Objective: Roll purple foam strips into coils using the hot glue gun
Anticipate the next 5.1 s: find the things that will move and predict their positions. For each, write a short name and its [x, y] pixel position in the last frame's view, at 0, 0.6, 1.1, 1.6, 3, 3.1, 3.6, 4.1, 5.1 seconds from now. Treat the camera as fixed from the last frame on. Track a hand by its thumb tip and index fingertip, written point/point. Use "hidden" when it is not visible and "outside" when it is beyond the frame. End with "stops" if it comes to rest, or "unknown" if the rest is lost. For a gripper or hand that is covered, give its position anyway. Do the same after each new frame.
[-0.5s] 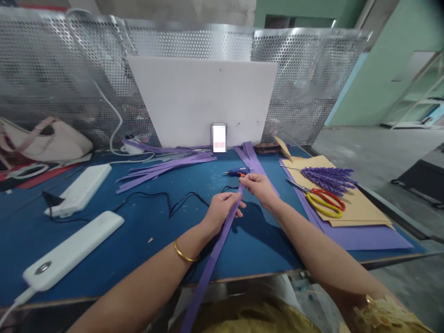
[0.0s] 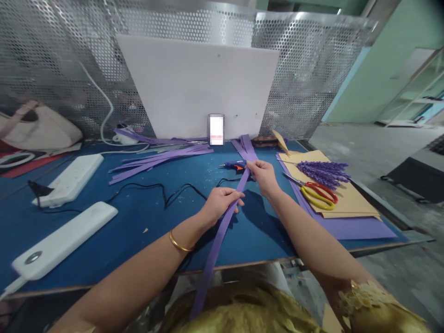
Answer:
long purple foam strip: [221, 232] [226, 213] [234, 193] [243, 179] [281, 151] [288, 151] [286, 155] [292, 151] [286, 151]
left hand: [242, 193]/[244, 196] [240, 191]/[243, 196] [241, 189]/[242, 195] [242, 189]/[242, 195] [215, 164]/[212, 168] [212, 163]/[208, 167] [197, 158]/[200, 164] [173, 152]/[180, 161] [231, 181]/[228, 192]
right hand: [245, 160]/[251, 172] [243, 162]/[252, 173] [239, 165]/[247, 174] [239, 168]/[246, 175] [268, 146]/[263, 157] [267, 146]/[262, 158] [264, 149]/[259, 162] [273, 144]/[265, 153] [244, 159]/[241, 169]

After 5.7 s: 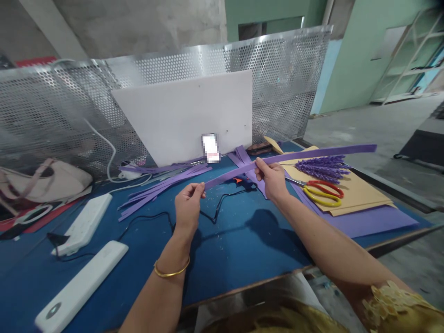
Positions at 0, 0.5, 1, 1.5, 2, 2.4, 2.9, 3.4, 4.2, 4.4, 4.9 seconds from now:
long purple foam strip: [284, 157] [246, 176] [234, 184] [219, 196] [197, 206] [191, 213] [181, 218] [183, 222] [187, 203] [188, 198] [224, 188]
left hand: [204, 182]/[203, 193] [217, 187]/[216, 191] [216, 187]/[216, 194] [225, 191]/[226, 197] [220, 190]/[221, 193] [220, 190]/[220, 195] [218, 189]/[218, 195] [222, 192]/[223, 197] [209, 185]/[209, 190] [203, 183]/[203, 186] [212, 187]/[213, 190]
right hand: [256, 157]/[257, 172] [237, 174]/[239, 187] [235, 179]/[237, 188] [228, 188]/[230, 193] [235, 178]/[239, 188] [241, 173]/[244, 179] [238, 174]/[238, 182] [231, 185]/[235, 193] [239, 175]/[244, 183] [253, 163]/[257, 172] [230, 184]/[233, 193]

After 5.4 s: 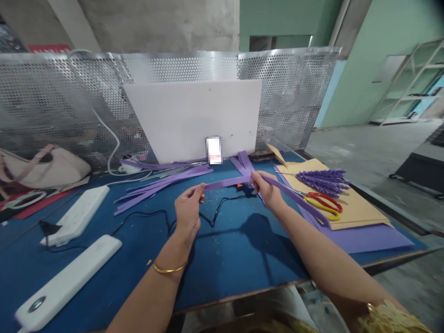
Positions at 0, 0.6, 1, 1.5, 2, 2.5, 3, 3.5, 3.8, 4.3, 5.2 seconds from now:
long purple foam strip: [269, 181] [275, 171] [271, 173] [268, 170] [251, 176] [226, 220] [220, 245] [214, 248] [215, 248] [217, 250] [219, 249]
left hand: [207, 183]/[205, 186] [205, 182]/[208, 181] [213, 186]/[210, 181] [203, 184]/[206, 181] [236, 201]/[232, 208] [237, 202]/[237, 211] [241, 206]/[240, 212] [239, 206]/[237, 212] [241, 207]/[240, 214] [241, 202]/[242, 211] [242, 207]/[241, 214]
right hand: [251, 171]/[250, 185] [259, 165]/[255, 174] [261, 168]/[258, 168] [253, 170]/[257, 186] [242, 179]/[246, 189] [230, 192]/[232, 198] [238, 183]/[242, 191] [248, 171]/[246, 185] [237, 183]/[245, 194] [239, 183]/[246, 193] [243, 181]/[252, 191]

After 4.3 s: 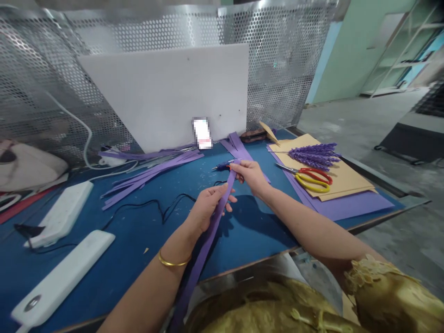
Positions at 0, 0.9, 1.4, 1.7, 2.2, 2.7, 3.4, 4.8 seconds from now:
long purple foam strip: [211, 232] [213, 231] [221, 205] [216, 220] [213, 216] [212, 214] [237, 175] [259, 152]
left hand: [232, 184]/[235, 192] [233, 189]/[234, 196] [232, 189]/[233, 196] [228, 184]/[228, 190] [222, 183]/[221, 192] [218, 180]/[218, 188] [235, 190]/[234, 195] [227, 183]/[226, 189]
right hand: [228, 164]/[237, 174] [233, 163]/[244, 173] [229, 164]/[238, 174] [222, 172]/[231, 180] [217, 184]/[232, 187] [221, 173]/[229, 181] [244, 150]/[252, 161] [238, 155]/[242, 169]

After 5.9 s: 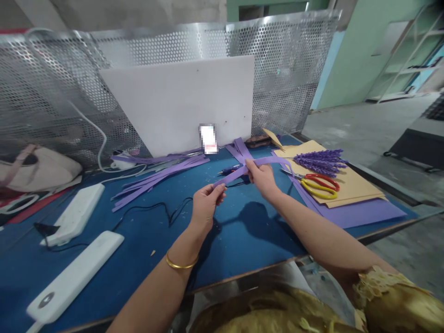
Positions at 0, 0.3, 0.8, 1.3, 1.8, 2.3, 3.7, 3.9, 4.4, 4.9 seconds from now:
long purple foam strip: [259, 162] [261, 159] [256, 156] [229, 203] [227, 228] [215, 227] [226, 243] [232, 243] [229, 241] [228, 212]
left hand: [225, 182]/[223, 190] [212, 175]/[216, 184] [238, 193]/[235, 198] [239, 193]/[237, 200] [240, 192]/[240, 199] [232, 187]/[231, 196] [243, 189]/[244, 199] [244, 187]/[246, 197] [239, 188]/[244, 197] [238, 195]/[240, 202]
right hand: [246, 155]/[248, 174] [242, 158]/[246, 176] [246, 156]/[246, 164] [227, 177]/[233, 183] [232, 171]/[237, 178] [235, 169]/[234, 175] [232, 174]/[237, 183] [239, 164]/[239, 176] [232, 173]/[239, 182] [231, 172]/[240, 184]

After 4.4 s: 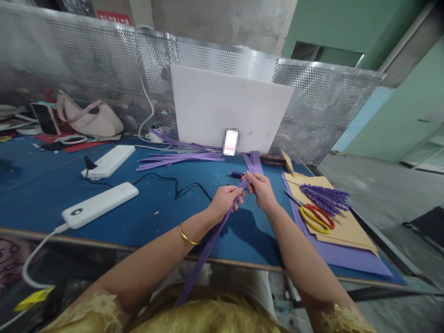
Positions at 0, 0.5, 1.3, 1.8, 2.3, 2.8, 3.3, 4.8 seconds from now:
long purple foam strip: [220, 228] [228, 204] [285, 166] [292, 169] [290, 170] [300, 171] [250, 177] [262, 171]
left hand: [244, 188]/[245, 197] [241, 193]/[240, 200] [241, 185]/[239, 193] [233, 177]/[226, 183] [229, 175]/[225, 181] [240, 184]/[226, 155] [241, 186]/[236, 194] [241, 188]/[239, 195]
right hand: [243, 173]/[245, 184] [243, 173]/[245, 185] [260, 165]/[257, 175] [274, 162]/[269, 172] [276, 160]/[271, 171] [283, 160]/[276, 170] [233, 179]/[234, 186] [257, 165]/[256, 177]

